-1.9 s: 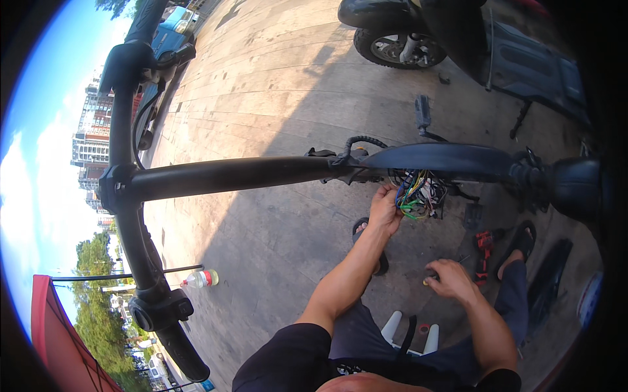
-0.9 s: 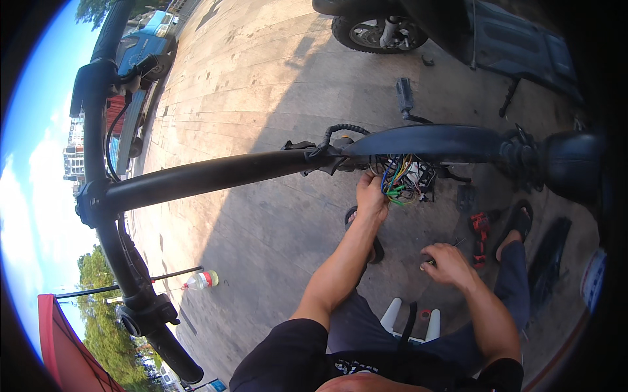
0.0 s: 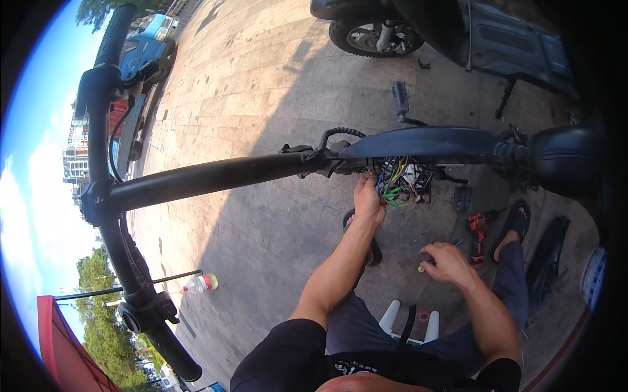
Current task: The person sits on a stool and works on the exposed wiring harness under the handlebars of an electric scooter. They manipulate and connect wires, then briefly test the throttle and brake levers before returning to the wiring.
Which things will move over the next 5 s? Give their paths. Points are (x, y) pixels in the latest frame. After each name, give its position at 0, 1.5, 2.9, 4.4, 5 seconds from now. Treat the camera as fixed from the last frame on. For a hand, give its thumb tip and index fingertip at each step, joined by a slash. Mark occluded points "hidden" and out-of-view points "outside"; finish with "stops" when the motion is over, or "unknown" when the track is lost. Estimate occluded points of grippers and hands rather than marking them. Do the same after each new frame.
yellow and black screwdriver: (424, 264) (424, 264) (425, 265) (437, 256) (437, 256)
left hand: (373, 173)/(376, 168) (378, 174)/(380, 168) (379, 176)/(376, 171) (354, 228)/(355, 220) (361, 302)/(369, 294)
right hand: (424, 267)/(424, 253) (423, 266)/(422, 252) (421, 268)/(420, 255) (458, 263)/(463, 253) outside

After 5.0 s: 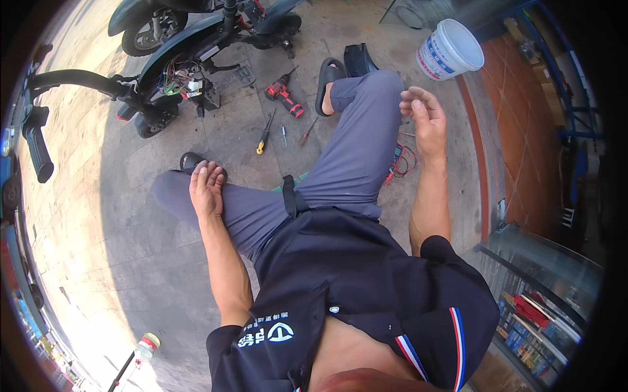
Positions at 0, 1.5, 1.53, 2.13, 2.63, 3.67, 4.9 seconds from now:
left hand: (202, 168)/(205, 162) (197, 124)/(199, 133) (202, 111)/(203, 120) (478, 32)/(474, 35) (541, 90)/(540, 90) (542, 81)/(539, 79) (548, 60)/(549, 60)
right hand: (413, 101)/(409, 88) (343, 121)/(331, 127) (360, 124)/(347, 128) (563, 192)/(558, 191) (538, 178)/(532, 180) (554, 173)/(553, 173) (582, 99)/(582, 99)

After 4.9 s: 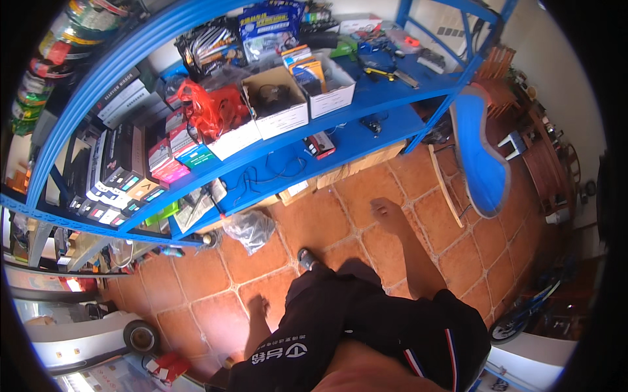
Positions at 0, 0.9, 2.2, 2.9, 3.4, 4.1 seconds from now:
left hand: (259, 296)/(258, 297) (286, 277)/(287, 279) (323, 376)/(322, 373) (367, 389)/(367, 386) outside outside
right hand: (371, 211)/(371, 201) (285, 120)/(284, 121) outside outside outside outside

